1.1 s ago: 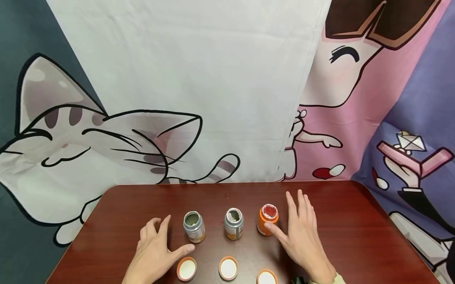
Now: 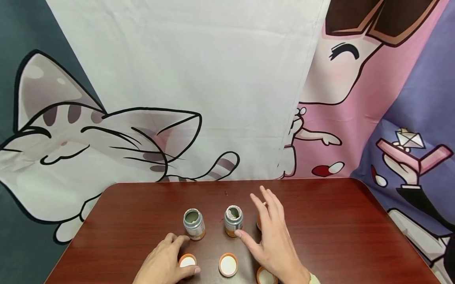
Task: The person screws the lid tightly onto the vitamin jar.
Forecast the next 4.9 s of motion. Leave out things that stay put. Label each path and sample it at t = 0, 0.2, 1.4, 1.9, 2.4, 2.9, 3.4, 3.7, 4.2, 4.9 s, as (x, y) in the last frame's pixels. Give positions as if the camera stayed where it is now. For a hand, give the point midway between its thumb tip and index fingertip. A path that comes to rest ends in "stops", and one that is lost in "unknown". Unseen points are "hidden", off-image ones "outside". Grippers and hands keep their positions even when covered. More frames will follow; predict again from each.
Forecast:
grey jar lid with orange and white inside: (188, 263) (187, 264) (189, 264) (184, 258) (176, 248) (169, 234) (168, 222) (170, 217) (178, 214) (182, 212)
left hand: (193, 256) (194, 259) (192, 270) (188, 263) (181, 248) (173, 231) (173, 215) (175, 213) (180, 212) (183, 218)
right hand: (243, 213) (233, 217) (203, 225) (196, 225) (199, 221) (196, 221) (195, 219) stops

